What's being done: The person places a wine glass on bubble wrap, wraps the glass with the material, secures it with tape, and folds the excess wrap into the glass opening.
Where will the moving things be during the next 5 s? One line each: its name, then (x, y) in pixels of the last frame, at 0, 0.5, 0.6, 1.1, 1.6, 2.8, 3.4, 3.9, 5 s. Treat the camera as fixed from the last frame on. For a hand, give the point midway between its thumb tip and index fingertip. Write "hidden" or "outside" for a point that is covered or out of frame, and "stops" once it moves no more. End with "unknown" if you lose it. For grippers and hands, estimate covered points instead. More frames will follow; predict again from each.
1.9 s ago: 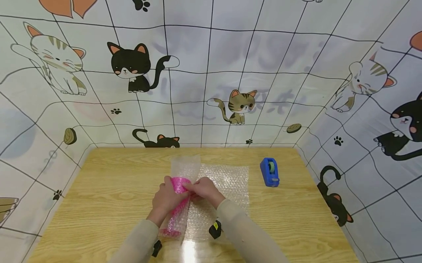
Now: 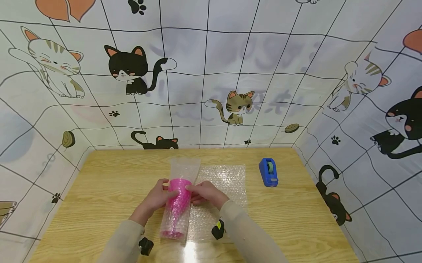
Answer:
left hand: (176, 186) (177, 189) (177, 189) (178, 189) (180, 188) (184, 188) (186, 188) (184, 187) (182, 189)

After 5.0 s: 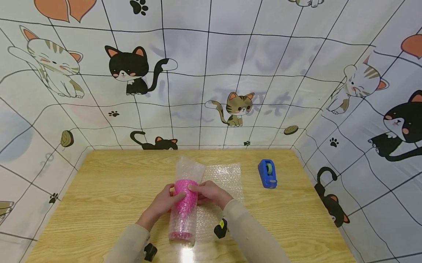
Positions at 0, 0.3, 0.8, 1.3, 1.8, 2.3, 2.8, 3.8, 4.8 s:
right hand: (192, 191) (193, 191) (194, 189) (196, 191) (195, 191) (195, 192) (196, 192) (196, 191) (201, 190)

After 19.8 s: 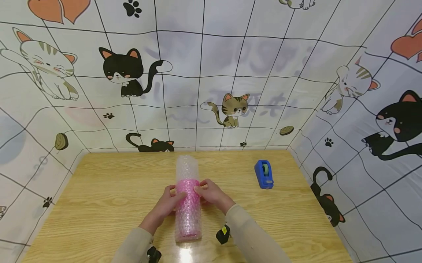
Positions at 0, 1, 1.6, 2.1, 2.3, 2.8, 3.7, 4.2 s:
pink wine glass: (189, 209) (186, 208) (185, 208) (183, 208) (182, 208) (178, 208) (174, 209) (174, 209)
clear bubble wrap sheet: (188, 200) (186, 200) (185, 200) (183, 200) (182, 200) (179, 200) (175, 201) (175, 201)
left hand: (183, 190) (180, 189) (179, 189) (179, 188) (181, 187) (177, 188) (171, 189) (169, 188)
right hand: (199, 188) (195, 192) (193, 191) (190, 191) (190, 191) (195, 192) (190, 193) (189, 192)

